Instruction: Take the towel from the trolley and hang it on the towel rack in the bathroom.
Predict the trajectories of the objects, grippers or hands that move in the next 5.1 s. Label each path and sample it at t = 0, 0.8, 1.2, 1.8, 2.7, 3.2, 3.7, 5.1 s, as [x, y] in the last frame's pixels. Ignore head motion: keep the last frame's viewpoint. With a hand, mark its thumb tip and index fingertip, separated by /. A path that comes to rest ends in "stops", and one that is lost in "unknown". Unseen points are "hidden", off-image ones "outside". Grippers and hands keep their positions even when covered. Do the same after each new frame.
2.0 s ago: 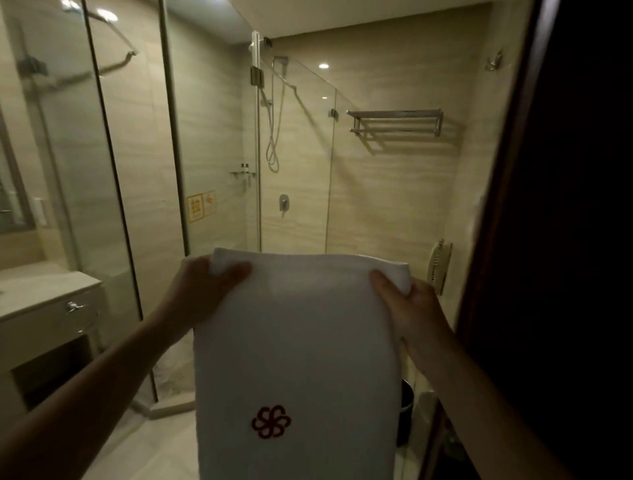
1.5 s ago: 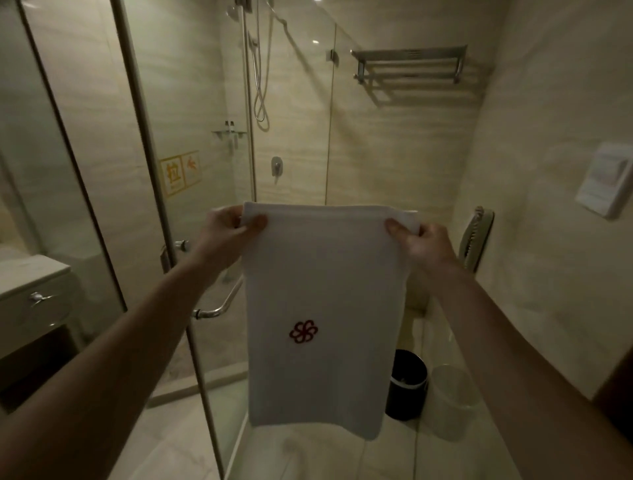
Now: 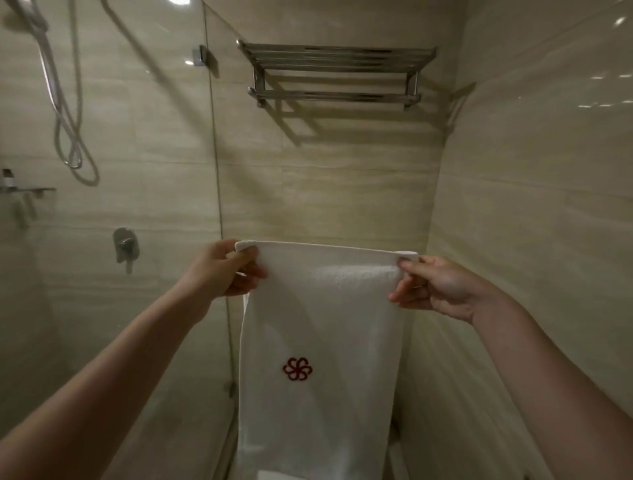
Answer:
white towel with red flower logo: [320, 364] [313, 182] [302, 154] [291, 129] [293, 135] [292, 139] [290, 138] [295, 127]
left hand: [255, 247]/[259, 255] [274, 124]/[277, 126] [279, 96]/[273, 88] [290, 83]/[277, 69] [290, 78]/[282, 91] [273, 101]/[260, 89] [268, 96]/[261, 83] [308, 110]/[307, 111]
right hand: [396, 262]/[403, 273] [348, 130]/[342, 128] [327, 103]/[331, 91] [308, 85]/[318, 65] [303, 80]/[312, 79] [299, 85]/[307, 86] [320, 98]/[331, 79] [330, 107]/[332, 113]

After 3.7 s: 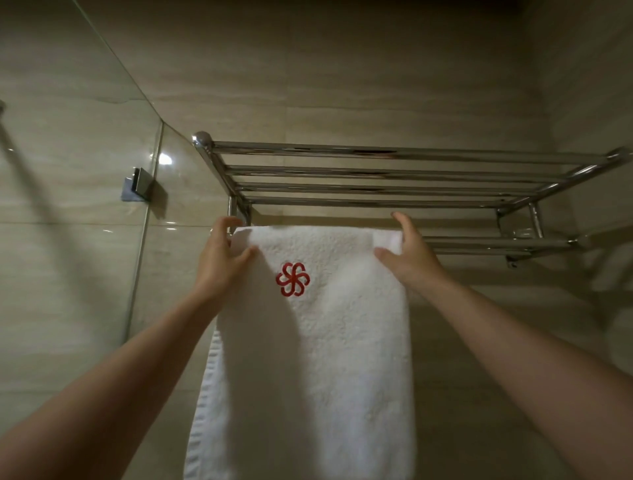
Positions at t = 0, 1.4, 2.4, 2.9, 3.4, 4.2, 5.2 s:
white towel with red flower logo: [312, 346] [343, 329] [343, 329] hidden hidden hidden hidden
left hand: [256, 243]/[243, 219] [369, 273]/[359, 274] unknown
right hand: [374, 245]/[391, 212] [420, 263]/[421, 277] outside unknown

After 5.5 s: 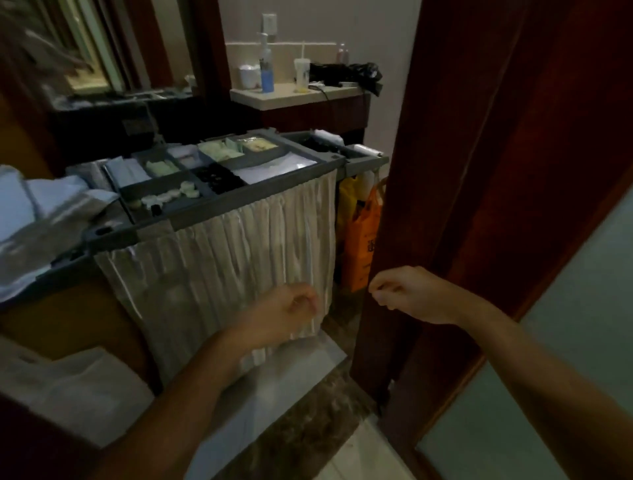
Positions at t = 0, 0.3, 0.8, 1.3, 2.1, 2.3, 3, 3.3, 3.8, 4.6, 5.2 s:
white towel with red flower logo: [30, 203] [30, 203] [30, 203] [30, 203] [30, 203] outside outside outside outside outside outside
left hand: [317, 303]/[323, 309] [264, 249]/[268, 252] [150, 198]/[155, 202] [63, 184]/[62, 184] outside outside outside outside outside outside outside
right hand: [372, 290]/[366, 296] [316, 240]/[311, 244] [199, 194]/[198, 199] [115, 177]/[116, 182] outside outside outside outside outside outside outside

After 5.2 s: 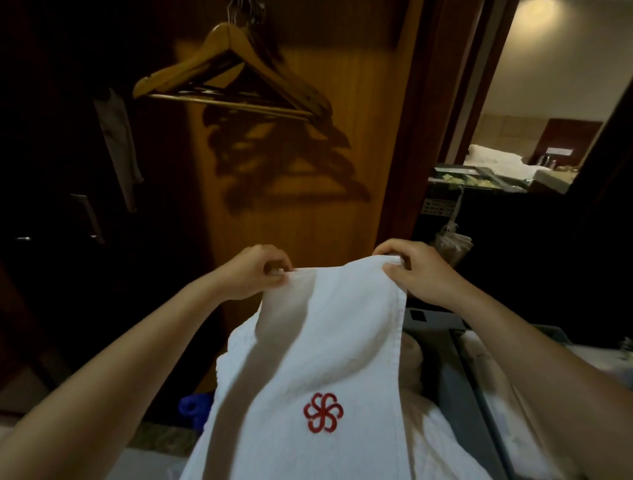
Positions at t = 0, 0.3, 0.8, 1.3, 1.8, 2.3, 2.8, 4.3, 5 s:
white towel with red flower logo: [316, 416] [313, 421] [317, 424] [321, 440] outside hidden hidden hidden hidden
left hand: [290, 274]/[296, 272] [294, 320]/[295, 319] [309, 314]/[313, 296] [224, 280]/[220, 270] unknown
right hand: [381, 261]/[369, 257] [383, 272]/[368, 268] [399, 286]/[381, 281] [384, 248]/[388, 250] [472, 88]/[484, 94] unknown

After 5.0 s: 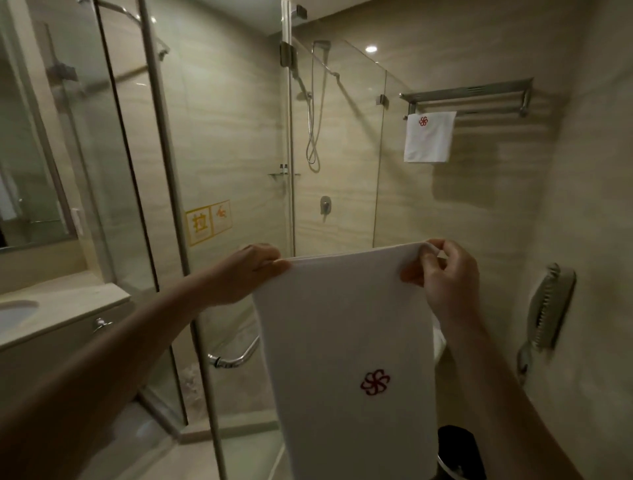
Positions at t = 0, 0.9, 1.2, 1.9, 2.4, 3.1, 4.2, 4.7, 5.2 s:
white towel with red flower logo: [353, 381] [418, 272] [423, 243] [453, 198] [460, 172] [485, 139] [492, 144] [484, 147] [485, 146]
left hand: [296, 258]/[270, 273] [384, 211]/[382, 213] [398, 186]/[397, 190] [428, 151]/[427, 154] [441, 131]/[440, 132] [468, 98]/[468, 98] [473, 119]/[460, 115] [472, 120]/[469, 121] [467, 115]/[458, 111]
right hand: [425, 245]/[418, 246] [463, 206]/[456, 206] [466, 192]/[464, 190] [467, 167]/[472, 155] [473, 147]/[478, 133] [493, 111]/[502, 97] [490, 103]/[498, 102] [498, 119]/[504, 106] [508, 110]/[514, 99]

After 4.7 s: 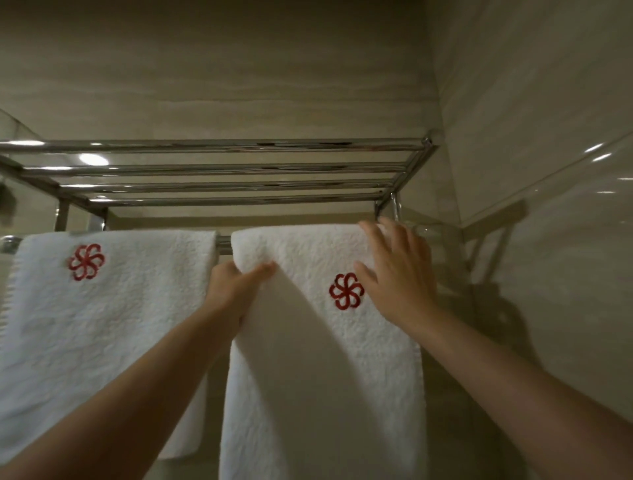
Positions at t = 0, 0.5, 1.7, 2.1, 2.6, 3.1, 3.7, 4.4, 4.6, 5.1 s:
white towel with red flower logo: [326, 351] [330, 349] [318, 333] [313, 319] [313, 319] [313, 319] [313, 319] hidden hidden hidden
left hand: [275, 258]/[265, 264] [253, 238]/[221, 225] [310, 252]/[298, 221] [316, 342]/[315, 335] unknown
right hand: [357, 257]/[364, 218] [381, 231]/[386, 198] [361, 218]/[366, 211] [379, 288]/[378, 265] unknown

